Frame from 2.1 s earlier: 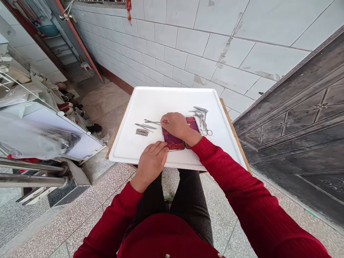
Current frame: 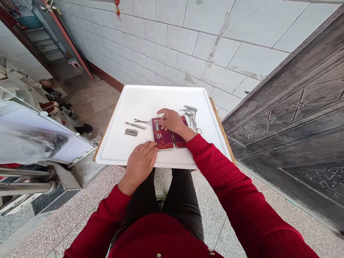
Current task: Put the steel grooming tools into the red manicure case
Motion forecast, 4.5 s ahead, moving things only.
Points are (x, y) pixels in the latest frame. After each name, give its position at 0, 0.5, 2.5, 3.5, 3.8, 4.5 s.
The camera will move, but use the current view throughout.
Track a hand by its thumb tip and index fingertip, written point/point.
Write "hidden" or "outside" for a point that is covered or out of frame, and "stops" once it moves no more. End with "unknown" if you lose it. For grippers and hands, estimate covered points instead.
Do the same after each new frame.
slim steel manicure pick: (159, 122) (157, 126) hidden (156, 128) stops
thin steel manicure stick: hidden hidden (138, 120) (160, 120) (160, 121) (159, 128)
right hand: (161, 124)/(156, 115) (162, 122)/(157, 122) (143, 123)/(142, 123) (164, 123)/(158, 116) (163, 122)/(158, 115) (163, 122)/(159, 123)

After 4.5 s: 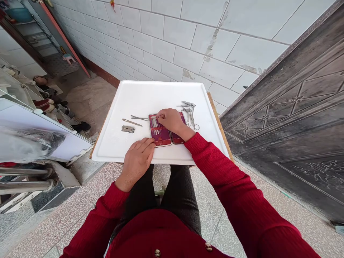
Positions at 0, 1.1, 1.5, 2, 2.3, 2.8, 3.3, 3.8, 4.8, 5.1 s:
steel cuticle pusher: (139, 117) (139, 117) (138, 119) (138, 119) (134, 111) (159, 115) (160, 119) (158, 123) hidden hidden
right hand: (161, 118)/(156, 119) (150, 117)/(148, 121) (146, 118)/(143, 120) (144, 118)/(143, 119) (141, 114)/(139, 116) (159, 118)/(156, 108) (161, 117)/(157, 114) (164, 116)/(158, 118) (142, 120)/(139, 121) (142, 121)/(140, 123)

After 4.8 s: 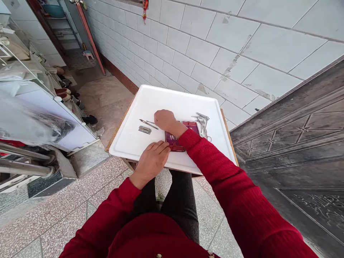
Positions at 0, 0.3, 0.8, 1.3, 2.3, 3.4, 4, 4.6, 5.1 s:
thin steel rod tool: (152, 123) (152, 122) (172, 120) (179, 123) (177, 127) hidden hidden hidden (176, 128)
pointed steel nail file: (149, 124) (149, 124) (149, 124) (149, 124) (149, 124) (149, 124) (147, 124) (166, 115) (179, 120)
right hand: (157, 123)/(155, 123) (158, 124)/(155, 124) (171, 123)/(169, 114) (179, 121)/(178, 116) (180, 120)/(175, 120) (171, 121)/(168, 124) (154, 127)/(151, 125) (167, 121)/(168, 118) (179, 124)/(178, 109)

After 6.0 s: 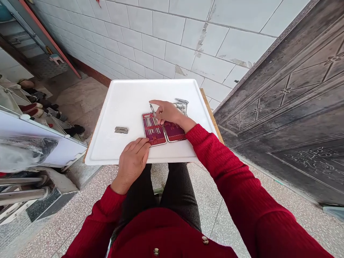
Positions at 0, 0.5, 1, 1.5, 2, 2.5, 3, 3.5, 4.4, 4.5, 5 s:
pointed steel nail file: (154, 113) (156, 115) (157, 121) (157, 122) hidden hidden hidden hidden (156, 123) stops
steel nail clipper: (121, 128) (121, 128) (121, 128) (121, 128) (121, 128) (121, 128) (118, 131) (125, 131) (159, 138) (160, 138) (156, 142)
left hand: (147, 149)/(152, 145) (147, 149)/(152, 145) (147, 149)/(152, 145) (147, 149)/(152, 145) (147, 151)/(152, 147) (148, 152)/(152, 150) (149, 153)/(150, 153) (148, 151)/(151, 149) (148, 150)/(153, 145) stops
right hand: (156, 118)/(149, 103) (157, 117)/(150, 106) (162, 112)/(154, 113) (161, 112)/(154, 114) (139, 125)/(138, 128) (123, 132)/(124, 132) (124, 137)/(124, 136) (128, 136)/(126, 133) (166, 140)/(164, 141) (166, 140)/(164, 142) (162, 142)/(161, 144)

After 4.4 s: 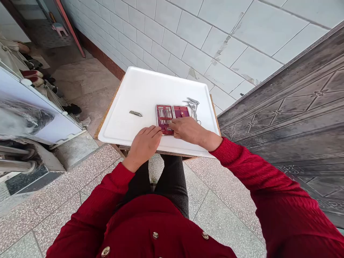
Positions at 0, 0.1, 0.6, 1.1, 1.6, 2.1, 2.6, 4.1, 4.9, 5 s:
steel nail clipper: (136, 113) (136, 113) (136, 113) (136, 113) (136, 113) (136, 113) (134, 114) (170, 128) (163, 130) (164, 128)
right hand: (176, 131)/(173, 132) (176, 132)/(173, 133) (173, 132)/(170, 135) (170, 131)/(167, 134) (168, 130)/(164, 134) (162, 125)/(161, 129) (137, 111)/(138, 112) (175, 127)/(173, 129) (166, 127)/(162, 129) (166, 128)/(161, 128)

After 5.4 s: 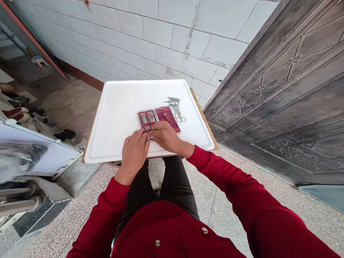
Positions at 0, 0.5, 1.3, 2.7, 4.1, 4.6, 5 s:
steel tweezers: hidden hidden (175, 112) (172, 112) (166, 118) stops
left hand: (148, 141)/(148, 134) (147, 133)/(147, 128) (150, 109)/(153, 112) (148, 110)/(150, 116) stops
right hand: (149, 136)/(148, 138) (168, 120)/(163, 119) (176, 117)/(177, 121) (168, 105)/(172, 108) (166, 112)/(164, 113) (167, 114)/(165, 117) (169, 111)/(166, 112)

